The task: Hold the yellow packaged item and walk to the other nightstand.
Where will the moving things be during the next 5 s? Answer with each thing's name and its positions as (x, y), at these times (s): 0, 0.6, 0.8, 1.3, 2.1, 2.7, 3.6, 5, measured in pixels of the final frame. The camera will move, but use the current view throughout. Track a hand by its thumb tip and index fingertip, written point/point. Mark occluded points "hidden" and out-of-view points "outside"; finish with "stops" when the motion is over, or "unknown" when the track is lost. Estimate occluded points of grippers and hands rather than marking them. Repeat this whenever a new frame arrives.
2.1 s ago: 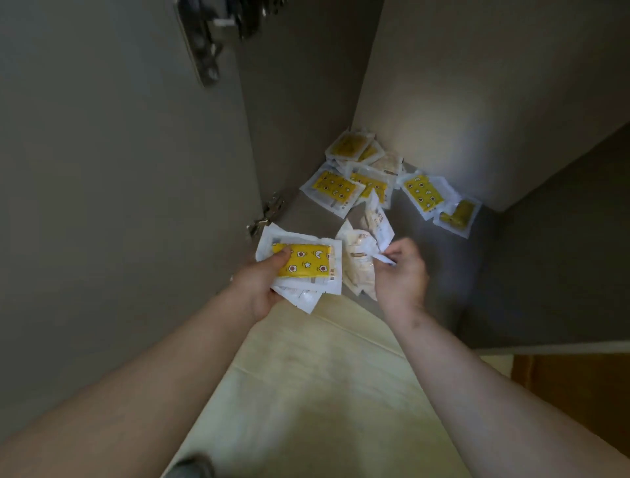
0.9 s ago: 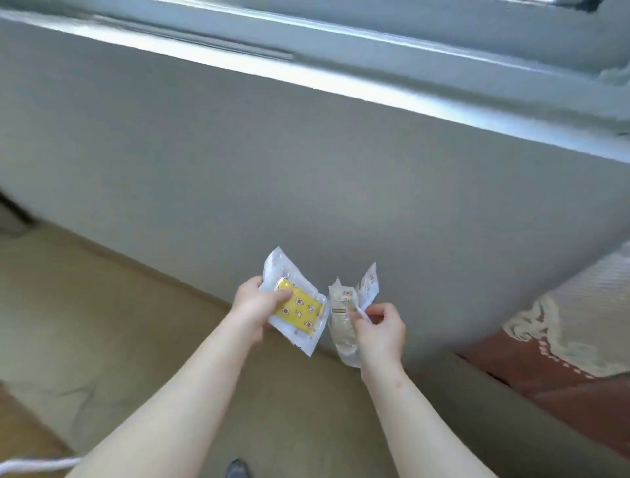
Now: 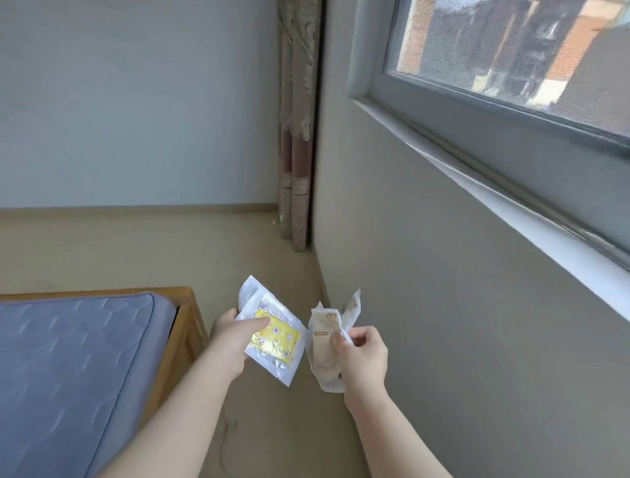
bunch of yellow-and-white packets: (274, 334) (205, 236) (179, 208) (151, 167) (71, 125) outside outside outside
bunch of yellow packets with white backs: (330, 343) (242, 229) (207, 197) (174, 159) (91, 119) outside outside outside
left hand: (268, 319)/(260, 312) (198, 226)/(192, 224) (172, 199)/(165, 201) (145, 161)/(141, 161) (61, 121)/(54, 118) outside outside outside
right hand: (334, 323)/(343, 333) (240, 218)/(245, 219) (205, 189)/(210, 190) (173, 153)/(176, 152) (85, 115)/(89, 113) outside outside outside

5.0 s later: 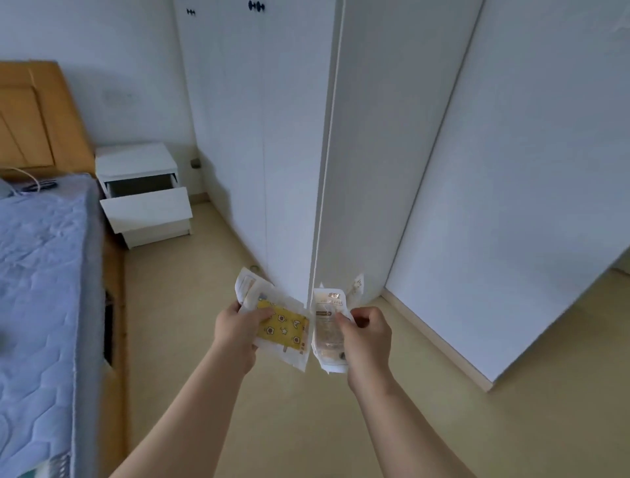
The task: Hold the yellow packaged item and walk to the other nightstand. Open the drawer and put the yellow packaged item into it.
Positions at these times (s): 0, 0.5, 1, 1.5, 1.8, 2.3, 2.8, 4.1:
bunch of yellow-and-white packets: (279, 323) (219, 212) (151, 170) (120, 150) (115, 145) (110, 150) (117, 164) (112, 165)
bunch of yellow packets with white backs: (332, 326) (250, 201) (177, 162) (143, 141) (134, 135) (129, 139) (130, 156) (132, 156)
left hand: (274, 316)/(265, 302) (214, 208)/(207, 202) (147, 167)/(138, 166) (114, 145)/(105, 146) (109, 139)/(100, 141) (103, 147)/(97, 146) (111, 161)/(110, 164) (107, 162)/(104, 161)
right hand: (341, 317)/(352, 319) (253, 197)/(259, 195) (180, 161)/(183, 159) (144, 140)/(147, 138) (135, 133)/(138, 132) (133, 140)/(132, 138) (139, 159)/(134, 157) (130, 154)/(133, 155)

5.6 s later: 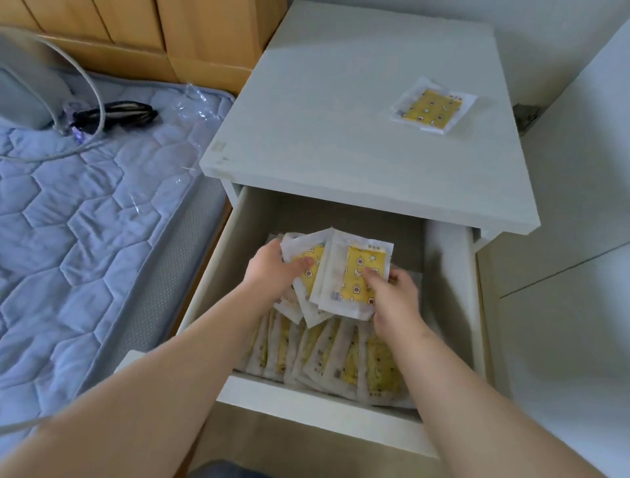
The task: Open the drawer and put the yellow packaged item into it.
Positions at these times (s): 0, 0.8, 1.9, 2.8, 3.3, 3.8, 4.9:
bunch of yellow-and-white packets: (306, 272) (310, 271) (313, 233) (310, 232) (309, 232) (306, 228) (306, 239)
bunch of yellow packets with white backs: (358, 275) (354, 265) (353, 239) (355, 236) (349, 238) (340, 239) (348, 250)
left hand: (313, 257)/(302, 248) (315, 248)/(304, 238) (320, 226)/(313, 201) (313, 238)/(311, 211) (316, 236)/(313, 213) (313, 224)/(308, 209) (338, 143)/(345, 148)
right hand: (361, 269)/(372, 270) (357, 258)/(368, 259) (356, 232)/(368, 229) (358, 229)/(371, 227) (351, 231)/(363, 229) (346, 229)/(364, 229) (353, 171)/(349, 173)

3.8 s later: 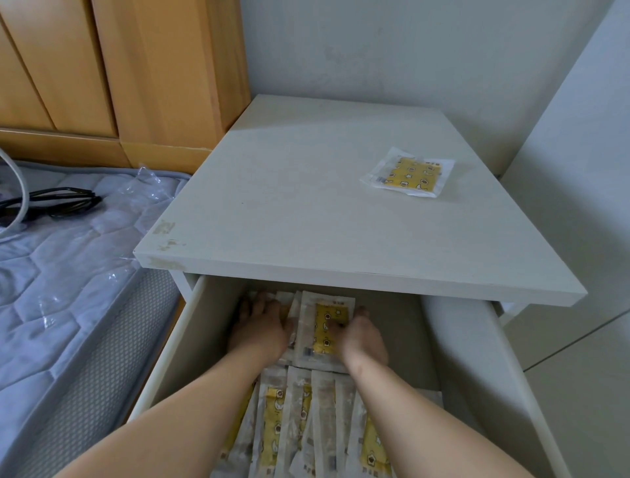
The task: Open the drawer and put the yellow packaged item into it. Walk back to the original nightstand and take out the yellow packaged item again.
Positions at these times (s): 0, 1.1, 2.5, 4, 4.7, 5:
bunch of yellow-and-white packets: (283, 320) (287, 339) stops
bunch of yellow packets with white backs: (327, 329) (342, 346) stops
yellow packet with white border: (412, 173) (412, 173) (375, 295) (367, 355) stops
left hand: (293, 314)/(285, 296) (321, 213)/(330, 219) (349, 296)/(325, 300) (377, 326)/(382, 318) unknown
right hand: (334, 316)/(354, 314) (345, 247)/(340, 249) (363, 387)/(366, 382) (421, 347)/(407, 334) unknown

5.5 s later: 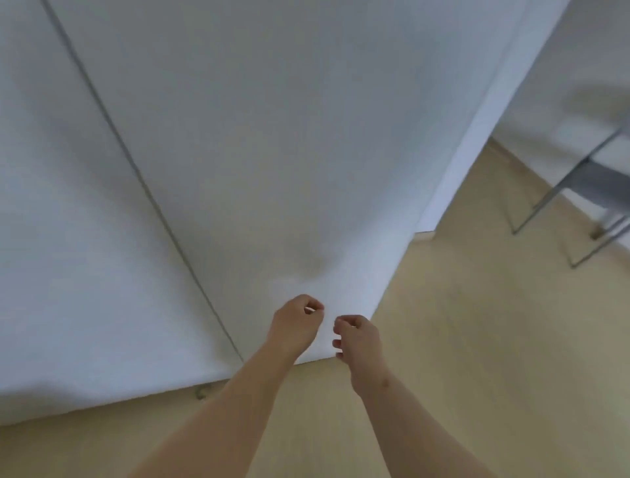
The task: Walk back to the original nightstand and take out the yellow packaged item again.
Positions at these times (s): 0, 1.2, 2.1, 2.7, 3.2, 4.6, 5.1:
left hand: (307, 309)/(314, 309) outside unknown
right hand: (328, 326)/(321, 323) outside unknown

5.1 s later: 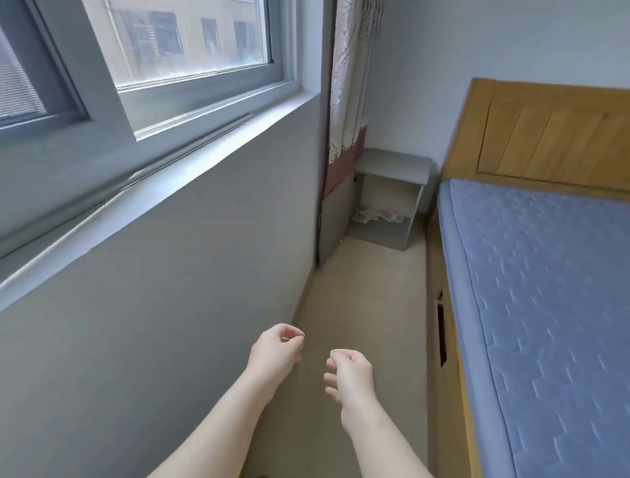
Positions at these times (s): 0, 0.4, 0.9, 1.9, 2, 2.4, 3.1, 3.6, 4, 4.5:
yellow packet with white border: hidden (363, 216) (363, 216) (363, 216) (363, 216) (363, 216) (363, 221) (367, 232) stops
yellow packet with white border: hidden hidden (373, 214) (373, 214) (373, 214) (373, 214) (376, 218) (381, 228) (375, 236) (374, 236)
yellow packet with white border: hidden hidden hidden (363, 209) (363, 209) (363, 209) (363, 209) (363, 209) (363, 209) (362, 231)
left hand: (295, 342)/(305, 341) (331, 239)/(336, 239) (377, 187)/(381, 185) (366, 200)/(367, 201) (364, 207)/(364, 207) (363, 225)/(360, 221) (364, 229)/(357, 222) (368, 230)/(356, 228) (364, 233)/(362, 233) (367, 234)/(366, 233)
right hand: (334, 365)/(329, 362) (353, 256)/(350, 252) (398, 190)/(397, 185) (376, 207)/(375, 206) (375, 213)/(374, 214) (374, 226)/(374, 227) (361, 217)/(361, 214) (367, 228)/(365, 227) (374, 226)/(377, 224) (368, 225)/(371, 224)

